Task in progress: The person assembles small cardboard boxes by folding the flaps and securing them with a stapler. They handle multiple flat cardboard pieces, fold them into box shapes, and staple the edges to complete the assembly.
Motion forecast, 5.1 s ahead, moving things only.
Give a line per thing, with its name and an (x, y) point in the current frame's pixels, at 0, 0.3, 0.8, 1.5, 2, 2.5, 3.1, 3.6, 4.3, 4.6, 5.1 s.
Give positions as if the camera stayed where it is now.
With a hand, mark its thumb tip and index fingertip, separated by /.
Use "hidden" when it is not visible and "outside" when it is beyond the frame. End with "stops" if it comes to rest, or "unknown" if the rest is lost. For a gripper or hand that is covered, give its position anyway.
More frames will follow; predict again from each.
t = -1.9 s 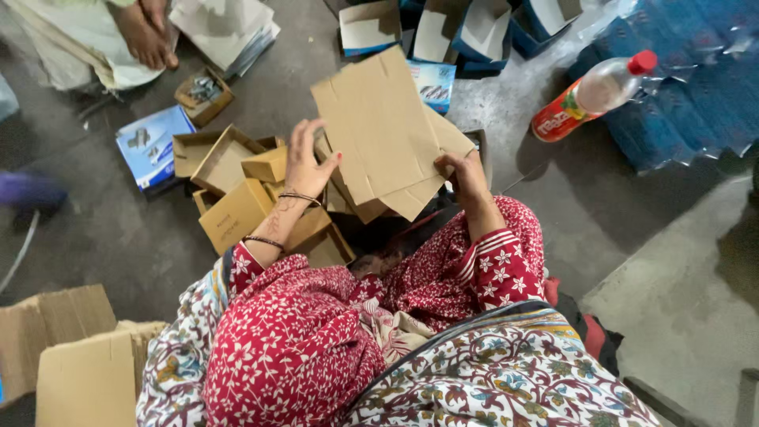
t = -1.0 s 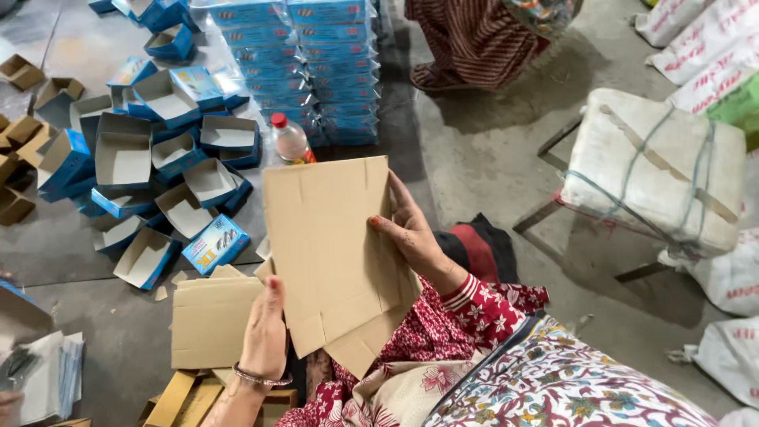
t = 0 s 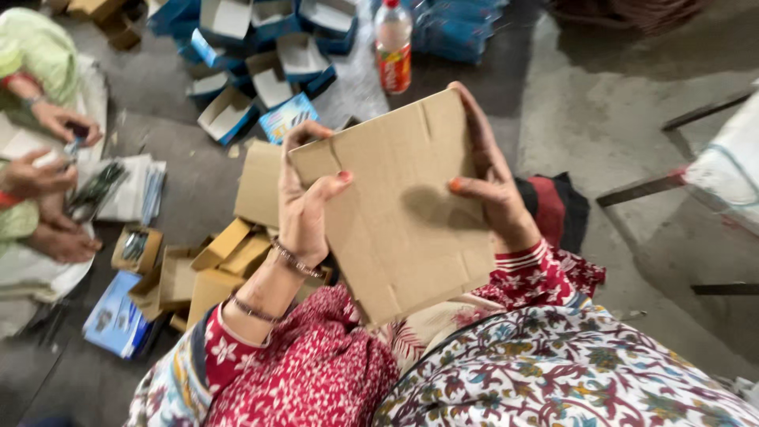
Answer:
bunch of brown cardboard box blanks: (397, 204) (403, 216) (399, 181) (389, 144) (392, 210) (389, 215) (403, 218) (415, 181) (373, 175) (387, 213) (396, 221)
left hand: (344, 178)/(322, 135) (339, 179)/(328, 153) (352, 166)/(351, 153) (347, 180)/(326, 130) (349, 166)/(351, 166) (348, 168)/(349, 166) (359, 187)/(350, 183) (328, 160)/(306, 109) (314, 164)/(312, 154) (339, 179)/(338, 164) (348, 176)/(338, 168)
right hand: (451, 191)/(457, 92) (453, 181)/(451, 103) (461, 144)/(464, 93) (430, 167)/(439, 127) (444, 168)/(439, 120) (446, 176)/(440, 162) (450, 157)/(454, 144) (474, 135)/(466, 120) (446, 155)/(427, 138) (444, 165)/(440, 125) (436, 151)/(440, 142)

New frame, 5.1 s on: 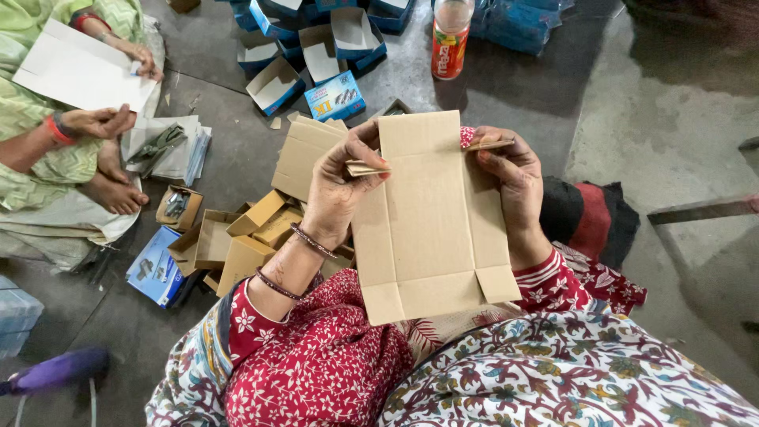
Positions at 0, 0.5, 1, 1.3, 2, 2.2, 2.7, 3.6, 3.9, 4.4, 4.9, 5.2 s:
bunch of brown cardboard box blanks: (429, 219) (409, 203) (396, 47) (369, 49) (358, 31) stops
bunch of brown cardboard box blanks: (308, 163) (308, 163) (308, 163) (308, 163) (313, 136) (304, 119) (307, 120) (313, 126) (314, 124) (317, 111) (317, 128) (310, 114)
left hand: (387, 169)/(378, 160) (362, 158)/(350, 143) (319, 153)/(300, 120) (349, 177)/(340, 155) (331, 191)/(309, 175) (331, 195)/(307, 183) (318, 194)/(281, 182) (324, 193)/(285, 191) (327, 193)/(292, 187) (321, 188)/(289, 181) (325, 195)/(290, 186) (314, 194)/(277, 184)
right hand: (481, 153)/(486, 145) (467, 157)/(467, 120) (445, 58)/(447, 30) (400, 59)/(392, 31) (358, 98)/(347, 80) (348, 136)/(330, 114) (352, 143)/(339, 116) (352, 131)/(341, 122) (349, 131)/(340, 122) (346, 123)/(338, 108) (350, 137)/(340, 125) (349, 126)/(340, 109)

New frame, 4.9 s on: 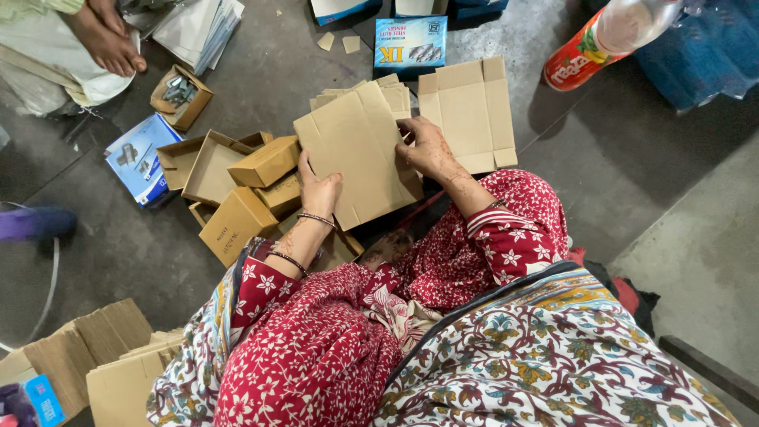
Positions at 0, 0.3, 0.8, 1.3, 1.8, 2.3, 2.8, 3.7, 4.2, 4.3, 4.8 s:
bunch of brown cardboard box blanks: (358, 154) (356, 143) (368, 136) (385, 119) (403, 193) (394, 178) (411, 180) (370, 78) (392, 154) (401, 164) (406, 173)
left hand: (339, 175)/(305, 145) (329, 172)/(291, 143) (346, 147)/(334, 119) (360, 152)/(331, 101) (354, 145)/(354, 117) (355, 139)/(355, 129) (372, 155)/(363, 149) (394, 169)/(372, 131) (352, 136)/(348, 128) (365, 140)/(361, 131) (372, 148)/(362, 143)
right hand: (393, 141)/(387, 117) (397, 130)/(395, 101) (402, 110)/(398, 88) (417, 129)/(425, 97) (441, 140)/(422, 98) (432, 130)/(426, 102) (435, 119)/(435, 104) (435, 110)/(439, 83) (461, 94)/(452, 71) (450, 116)/(445, 82) (435, 119)/(436, 111)

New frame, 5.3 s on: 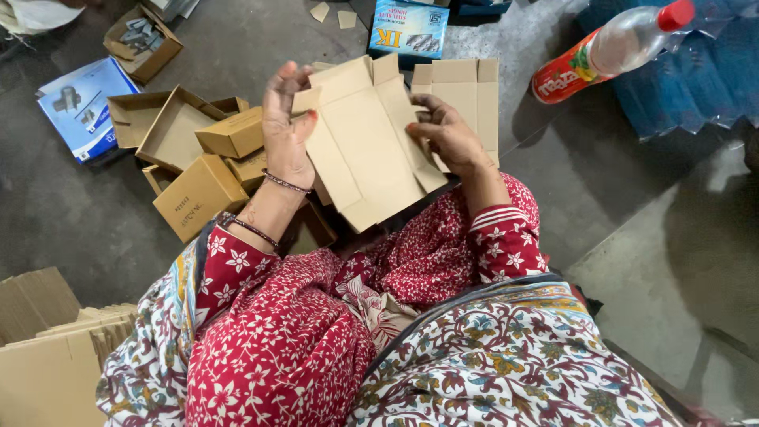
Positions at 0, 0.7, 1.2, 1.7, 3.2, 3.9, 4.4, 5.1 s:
bunch of brown cardboard box blanks: (368, 142) (458, 114) (459, 112) (459, 112) (459, 112) (459, 112) (459, 112) hidden
creased brown cardboard box blank: hidden (354, 128) (356, 124) (397, 90) (396, 58) (385, 155) (391, 169) (474, 73)
left hand: (319, 118)/(294, 73) (329, 154)/(314, 123) (322, 138)/(296, 106) (393, 154)/(375, 122) (352, 126)/(333, 80) (343, 119)/(345, 104) (350, 137)/(350, 131) (257, 150)/(264, 131)
right hand: (409, 124)/(405, 95) (488, 95)/(491, 73) (385, 115)/(386, 85) (415, 94)/(416, 70) (443, 68)/(444, 52) (424, 104)/(420, 76) (409, 113)/(401, 99) (517, 13)/outside

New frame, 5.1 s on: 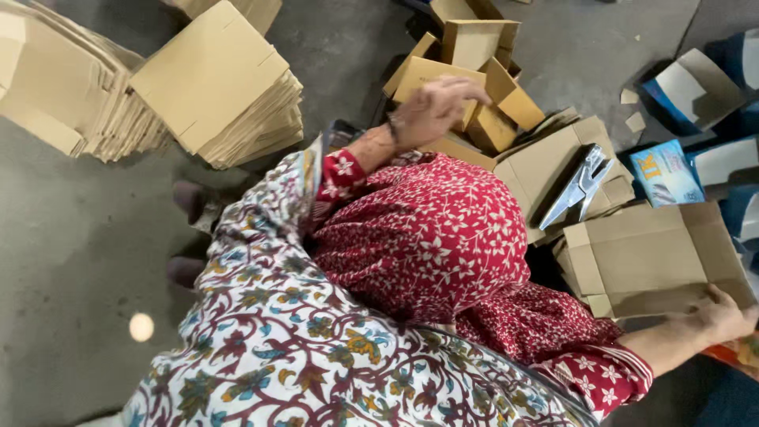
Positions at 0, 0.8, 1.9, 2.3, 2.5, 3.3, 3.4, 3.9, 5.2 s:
creased brown cardboard box blank: (650, 259) (637, 262) (624, 263) stops
thick stack of flat cardboard blanks: (211, 77) (211, 77) (194, 74) (200, 64) (295, 29) (579, 187) (565, 190) (542, 186) (534, 189)
left hand: (458, 106)/(481, 103) (255, 123)/(233, 47) (257, 95)/(259, 80) (235, 81)/(238, 61) (279, 76)/(306, 53) (504, 207)/(532, 234) (494, 194)/(521, 220) (481, 160)/(515, 141) (524, 152)/(529, 137)
right hand: (720, 266)/outside (731, 278)/(757, 281) (709, 252)/outside (701, 266)/outside (681, 255)/outside (632, 242)/(619, 207) (591, 237)/(602, 205) (564, 228)/(614, 201) (598, 223)/(620, 209)

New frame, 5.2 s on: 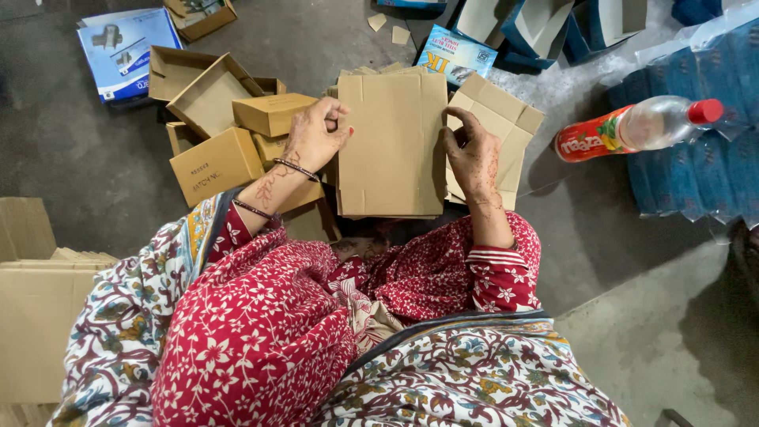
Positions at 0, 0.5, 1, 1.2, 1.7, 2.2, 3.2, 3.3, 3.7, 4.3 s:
bunch of brown cardboard box blanks: (393, 144) (390, 140) (392, 145) (394, 145) (418, 124) (415, 122) (390, 179) (390, 182) (393, 186) (392, 199)
left hand: (350, 128)/(343, 113) (348, 129)/(344, 114) (347, 136)/(344, 117) (346, 133)/(342, 112) (350, 114)/(349, 90) (365, 134)/(365, 73) (362, 132)/(363, 128) (363, 129)/(364, 123) (367, 138)/(355, 109) (370, 150)/(364, 117)
right hand: (444, 132)/(448, 109) (443, 131)/(449, 112) (445, 131)/(449, 115) (450, 129)/(454, 113) (469, 147)/(475, 119) (440, 146)/(441, 129) (440, 163)/(447, 112) (441, 163)/(445, 121) (443, 157)/(447, 136) (437, 154)/(431, 130)

